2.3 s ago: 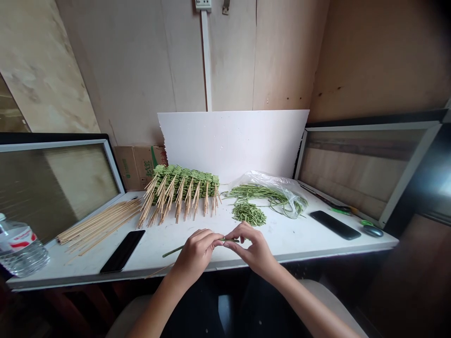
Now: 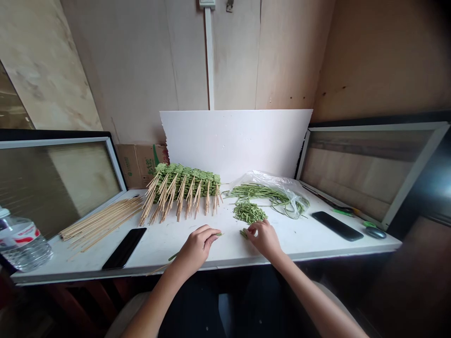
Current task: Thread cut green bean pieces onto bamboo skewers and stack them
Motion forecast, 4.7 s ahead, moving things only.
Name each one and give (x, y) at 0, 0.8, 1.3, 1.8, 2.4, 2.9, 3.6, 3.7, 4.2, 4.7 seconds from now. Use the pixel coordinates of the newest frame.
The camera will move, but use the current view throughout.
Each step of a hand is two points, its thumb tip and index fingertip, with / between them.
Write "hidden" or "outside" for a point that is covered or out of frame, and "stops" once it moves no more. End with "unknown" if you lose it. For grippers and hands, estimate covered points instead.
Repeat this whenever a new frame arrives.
long green bean: (194, 244) (205, 243) (209, 242) (207, 241) (213, 245) (198, 244) (208, 241) (209, 242) (213, 238) (214, 246)
left hand: (216, 235)/(223, 233) (223, 242)/(227, 233) (219, 244)/(225, 250) (213, 246)/(222, 250) (219, 249)/(220, 259) (215, 237)/(223, 242) (222, 240)/(227, 234) (223, 241)/(226, 235) (220, 240)/(228, 239) (219, 245)/(229, 249)
right hand: (248, 230)/(250, 235) (228, 238)/(226, 241) (228, 241)/(228, 246) (227, 244)/(226, 242) (230, 241)/(230, 246) (248, 225)/(247, 227) (227, 244)/(223, 239) (228, 241)/(224, 240) (227, 242)/(227, 241) (228, 243)/(228, 247)

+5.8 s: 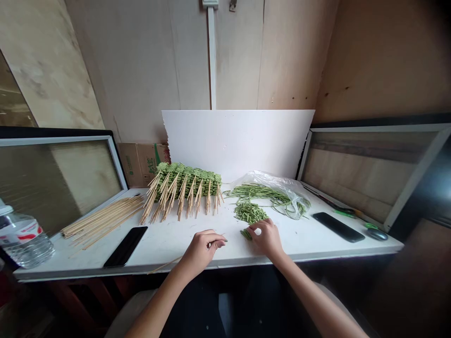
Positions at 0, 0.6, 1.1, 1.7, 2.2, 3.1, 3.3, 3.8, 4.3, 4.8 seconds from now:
long green bean: (210, 244) (220, 239) (225, 240) (223, 244) (223, 244) (212, 244) (213, 243) (216, 241) (223, 238) (225, 241)
left hand: (224, 241)/(228, 241) (222, 240)/(226, 225) (224, 241)/(230, 241) (226, 242)/(231, 246) (220, 242)/(229, 250) (222, 239)/(229, 242) (223, 240)/(229, 242) (224, 239)/(225, 230) (223, 239)/(226, 237) (224, 240)/(228, 237)
right hand: (249, 227)/(249, 231) (231, 240)/(228, 238) (228, 245)/(227, 238) (227, 249)/(228, 244) (228, 244)/(229, 245) (246, 225)/(246, 224) (249, 226)/(249, 227) (247, 218)/(243, 225) (230, 237)/(229, 238) (229, 241)/(229, 241)

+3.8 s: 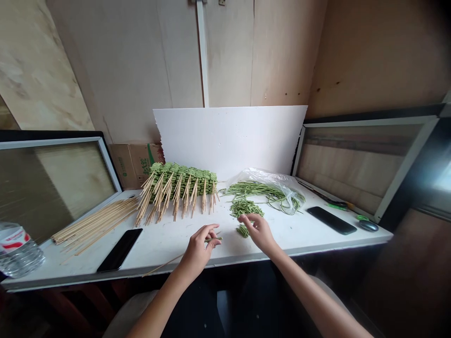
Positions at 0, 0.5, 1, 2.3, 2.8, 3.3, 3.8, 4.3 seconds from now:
left hand: (219, 237)/(220, 228) (218, 238)/(221, 236) (219, 238)/(222, 236) (220, 232)/(221, 238) (222, 236)/(224, 240) (220, 234)/(220, 239) (221, 237)/(221, 236) (220, 237)/(218, 230)
right hand: (241, 216)/(238, 223) (224, 235)/(223, 236) (223, 239)/(223, 239) (243, 224)/(244, 226) (250, 219)/(247, 220) unknown

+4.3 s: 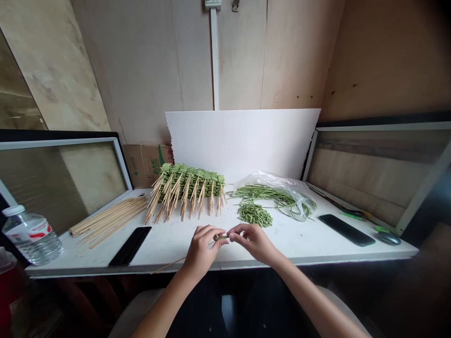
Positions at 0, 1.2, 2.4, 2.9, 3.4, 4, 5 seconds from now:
short green bean piece: (223, 238) (232, 242) hidden hidden hidden (223, 236) (245, 220)
left hand: (227, 240)/(226, 233) (226, 241)/(230, 250) (220, 231)/(221, 236) (220, 231)/(221, 235) (220, 231)/(220, 235) (222, 232)/(221, 233) (191, 259)/(192, 258)

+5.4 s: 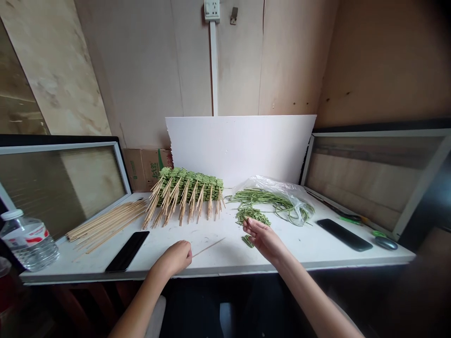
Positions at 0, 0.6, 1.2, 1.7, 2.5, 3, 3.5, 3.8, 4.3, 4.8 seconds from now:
bamboo skewer: (191, 248) (189, 232) (205, 236) (204, 236) (205, 238) (207, 239) (209, 240) (209, 240) (216, 245) (219, 247)
short green bean piece: (245, 222) (255, 212) (256, 212) (253, 213) (252, 214) (258, 211) (255, 213) (253, 214) (242, 221) (231, 232)
right hand: (249, 220)/(245, 220) (258, 214)/(256, 210) (264, 211)/(260, 210) (260, 213)/(256, 210) (260, 213)/(255, 213) (266, 209)/(262, 209) (264, 212)/(259, 211) (262, 214)/(257, 212) (248, 223)/(243, 223) (235, 232)/(230, 235)

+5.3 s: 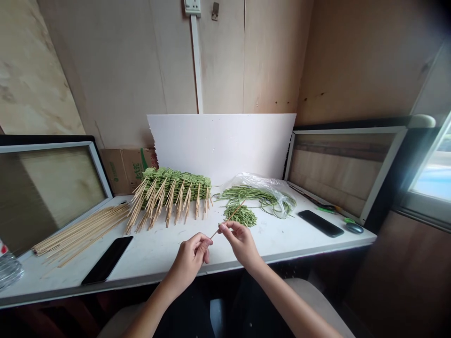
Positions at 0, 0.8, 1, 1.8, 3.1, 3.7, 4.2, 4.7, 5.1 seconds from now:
bamboo skewer: (207, 242) (209, 245) (209, 243) (197, 242) (197, 238) (194, 239) (196, 239) (197, 238) (198, 242)
short green bean piece: (221, 228) (227, 223) (227, 222) (221, 224) (221, 224) (219, 224) (218, 226) (221, 222) (223, 226)
short green bean piece: hidden hidden hidden (245, 233) (243, 210) (240, 212) (238, 213) (243, 208) (243, 208)
left hand: (211, 239)/(212, 248) (212, 241)/(213, 253) (214, 241)/(213, 248) (204, 237)/(206, 242) (199, 237)/(204, 239) (196, 237)/(203, 238) (196, 237)/(202, 242) (202, 237)/(202, 239) (201, 238)/(203, 243)
right hand: (222, 225)/(219, 232) (227, 222)/(227, 228) (227, 221)/(227, 226) (246, 232)/(246, 236) (249, 207)/(245, 209) (247, 209)/(242, 210) (244, 211)/(240, 211) (248, 207)/(245, 207) (247, 209)/(245, 211)

